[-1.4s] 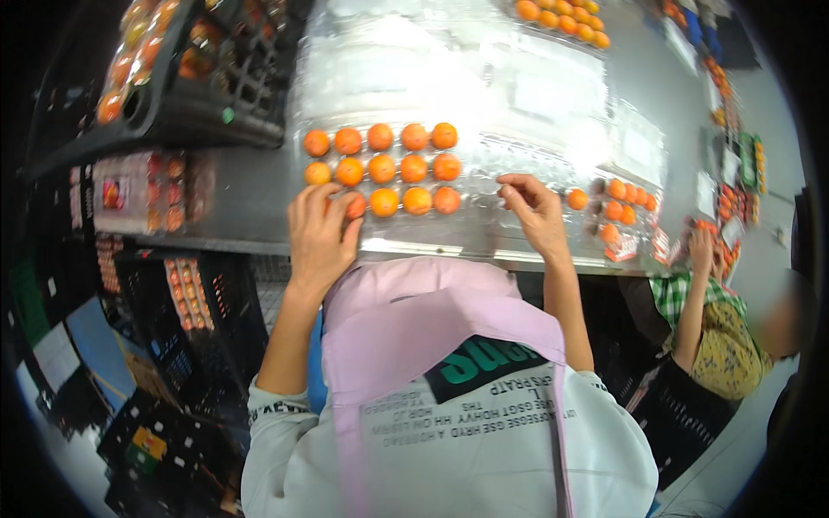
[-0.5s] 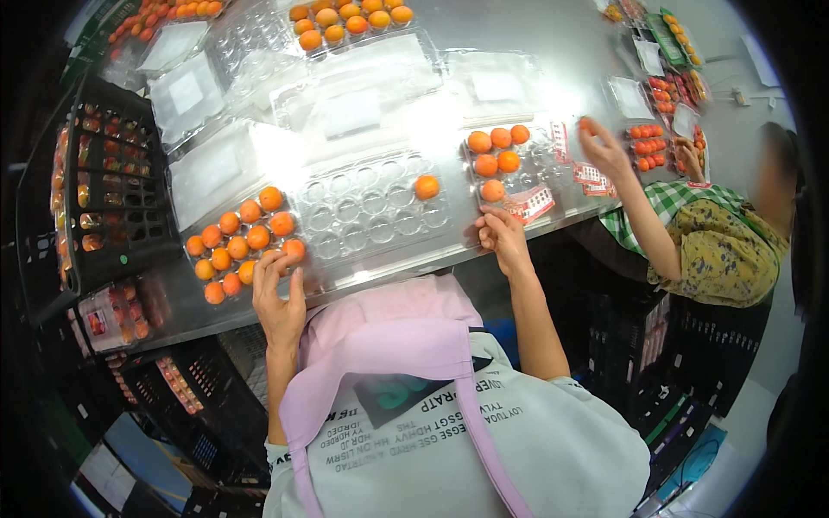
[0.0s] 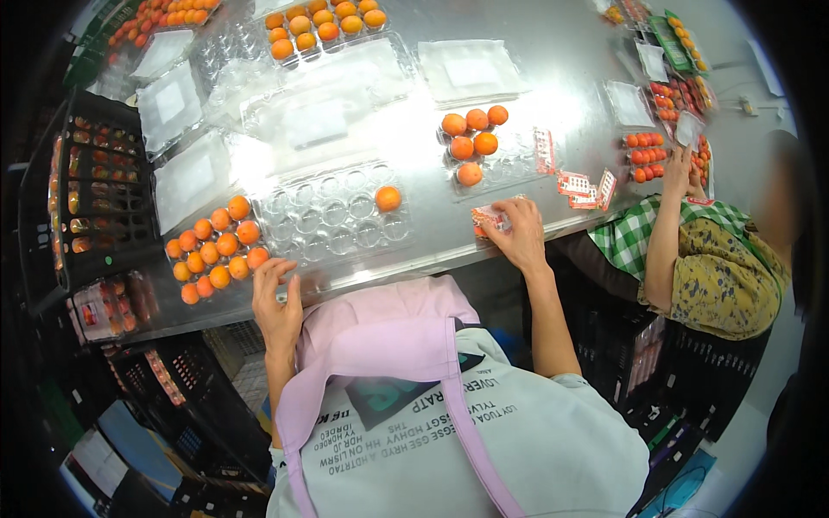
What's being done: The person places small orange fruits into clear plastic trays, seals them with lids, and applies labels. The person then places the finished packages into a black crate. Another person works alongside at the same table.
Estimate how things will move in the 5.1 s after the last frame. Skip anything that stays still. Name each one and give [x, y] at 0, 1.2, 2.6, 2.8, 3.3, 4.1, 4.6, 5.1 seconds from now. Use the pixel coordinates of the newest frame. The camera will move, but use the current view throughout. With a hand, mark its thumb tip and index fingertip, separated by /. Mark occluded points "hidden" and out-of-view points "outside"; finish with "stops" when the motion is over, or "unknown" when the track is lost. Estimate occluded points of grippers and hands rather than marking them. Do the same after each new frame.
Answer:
red and white label card: hidden hidden hidden [492, 214] [461, 213] [386, 236] stops
left hand: [294, 278]/[292, 266] [319, 269]/[319, 256] unknown
right hand: [485, 225]/[497, 205] [501, 233]/[499, 211] [499, 228]/[502, 215] [504, 224]/[506, 217] [486, 223]/[492, 221] [385, 250]/[386, 206] [390, 243]/[388, 212] [391, 236]/[386, 215]

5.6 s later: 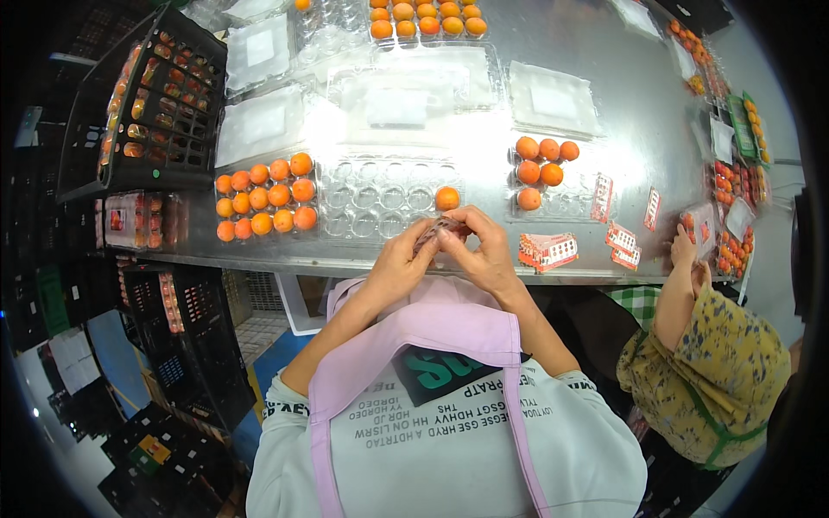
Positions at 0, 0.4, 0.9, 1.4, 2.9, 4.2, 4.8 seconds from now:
clear clamshell pack of orange fruits: [263, 183] [263, 183] [263, 183] [263, 183] [263, 183] [291, 179] [282, 174]
red and white label card: [431, 233] [432, 235] [432, 234] [438, 238] [328, 234] [289, 190] hidden
left hand: [438, 240]/[443, 225] [436, 241]/[440, 223] [435, 240]/[435, 214] [425, 238]/[426, 229] [301, 227]/[295, 211] [246, 215]/[259, 215] [262, 185]/[261, 179]
right hand: [441, 234]/[444, 221] [437, 235]/[442, 221] [444, 230]/[445, 215] [452, 220]/[447, 221] [353, 225]/[360, 219] [355, 123]/[358, 101] [335, 214]/[317, 173]

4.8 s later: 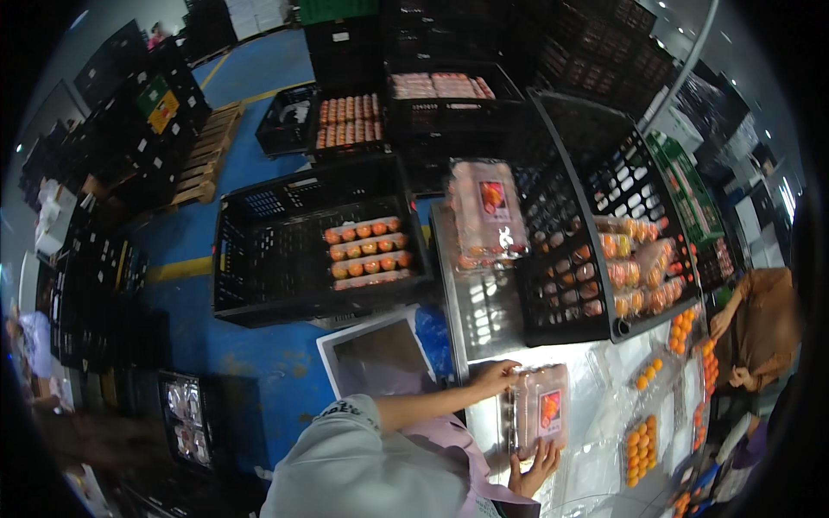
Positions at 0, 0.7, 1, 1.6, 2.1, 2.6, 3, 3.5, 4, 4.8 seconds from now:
clear clamshell pack of orange fruits: [539, 411] [547, 405] [549, 406] [543, 407] [537, 410] [535, 412] [525, 429] [506, 420] [488, 392] [462, 369]
left hand: [519, 376]/[519, 363] [536, 373]/[530, 376] [525, 427]/[522, 423] [511, 433]/[518, 420] [510, 441]/[515, 438] [522, 397]/[522, 394] [506, 380]/[502, 383] [479, 373]/[471, 378] [457, 382]/[475, 357] [427, 349]/[450, 340]
right hand: [510, 458]/[542, 440] [537, 443]/[565, 433] [555, 434]/[574, 432] [548, 446]/[552, 447] [526, 461]/[522, 458] [518, 457]/[526, 457] [524, 476]/[532, 470] [515, 467]/[517, 464] [502, 426]/[496, 425] [487, 418]/[476, 421]

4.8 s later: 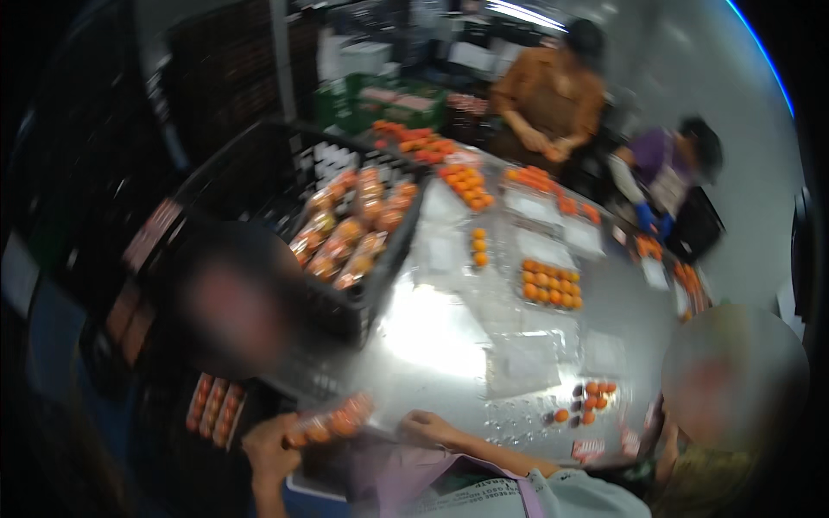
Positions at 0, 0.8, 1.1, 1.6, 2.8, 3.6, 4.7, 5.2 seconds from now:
clear clamshell pack of orange fruits: [324, 425] [177, 377] [196, 386] [197, 382] hidden hidden hidden hidden
clear clamshell tray with a single fruit: [532, 401] [532, 401] [532, 401] [532, 401] [532, 401] [518, 409] [411, 387] [411, 387]
clear clamshell pack of red-orange fruits: hidden hidden hidden hidden [323, 190] hidden [520, 423] [503, 410]
left hand: [291, 437]/[293, 418] [174, 398]/[165, 383] [191, 399]/[186, 382] [191, 393]/[178, 377] [316, 191]/[320, 170] unknown
right hand: [403, 419]/[402, 428] [405, 433]/[416, 427] [411, 435]/[422, 431] [407, 435]/[411, 427] [386, 416]/[386, 416] [560, 395]/[560, 399] [564, 395]/[532, 402] [548, 426]/[551, 410]

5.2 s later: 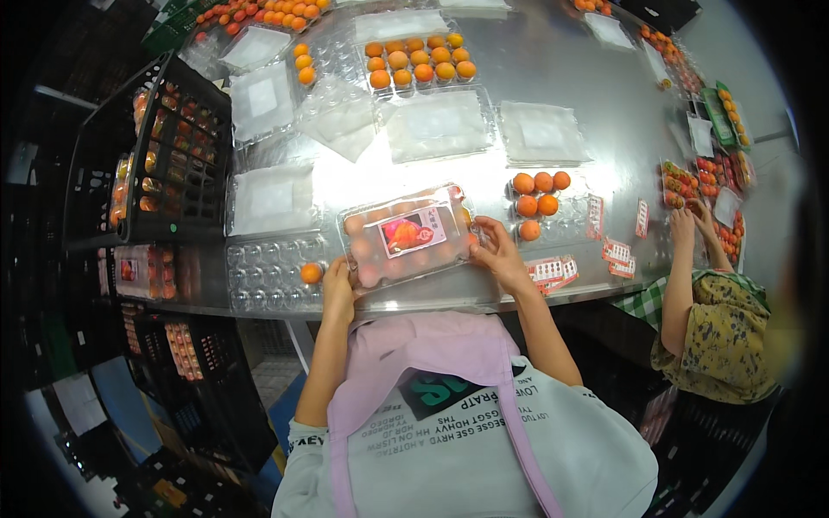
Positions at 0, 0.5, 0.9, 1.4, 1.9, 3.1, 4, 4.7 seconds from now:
clear clamshell pack of red-orange fruits: [407, 236] [409, 238] [408, 228] [415, 221] [413, 223] [416, 231] [403, 242] [412, 239]
left hand: [347, 262]/[355, 254] [351, 278]/[357, 272] [366, 259]/[370, 258] [350, 249]/[358, 244] [350, 249]/[357, 247] [384, 259]/[380, 256] [374, 288]/[372, 285] [355, 285]/[350, 278]
right hand: [472, 245]/[476, 220] [469, 262]/[477, 239] [455, 252]/[459, 248] [340, 254]/[337, 235] [339, 259]/[340, 242] [426, 279]/[414, 244] [425, 253]/[427, 231] [437, 155]/[440, 153]

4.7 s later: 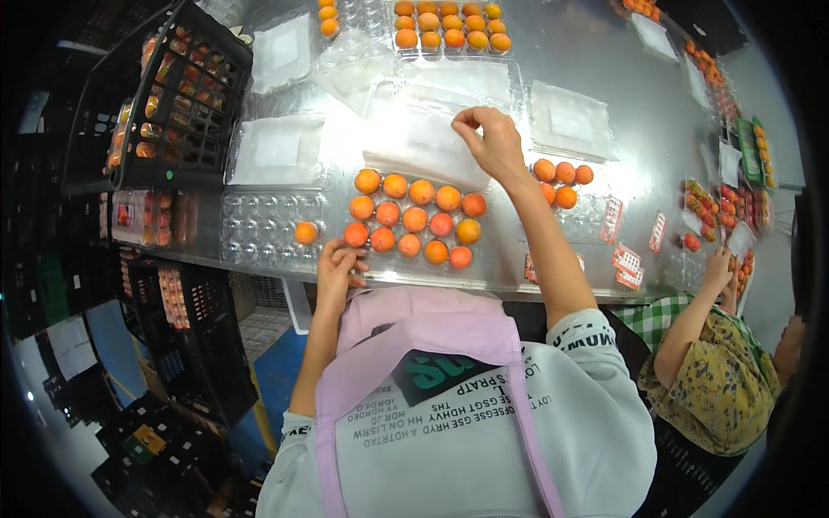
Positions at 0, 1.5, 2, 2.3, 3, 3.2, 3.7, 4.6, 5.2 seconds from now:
clear clamshell pack of yellow-orange fruits: [451, 35] [451, 35] [451, 35] [454, 33] [501, 47] [510, 52] [499, 56] [508, 65] [551, 55]
left hand: [352, 249]/[349, 240] [430, 175]/[419, 153] [412, 173]/[409, 152] [408, 142]/[415, 132] [423, 79]/[429, 70] [446, 54]/[437, 45] [451, 45]/[441, 52] [477, 73]/[462, 69] [490, 92]/[486, 81]
right hand: [458, 125]/[461, 124] [470, 246]/[483, 224] [503, 139]/[495, 145] [506, 102]/[497, 120] [606, 76]/[605, 89] [599, 49]/[592, 56] [512, 61]/[514, 56] [543, 74]/[539, 78] [577, 94]/[579, 71]

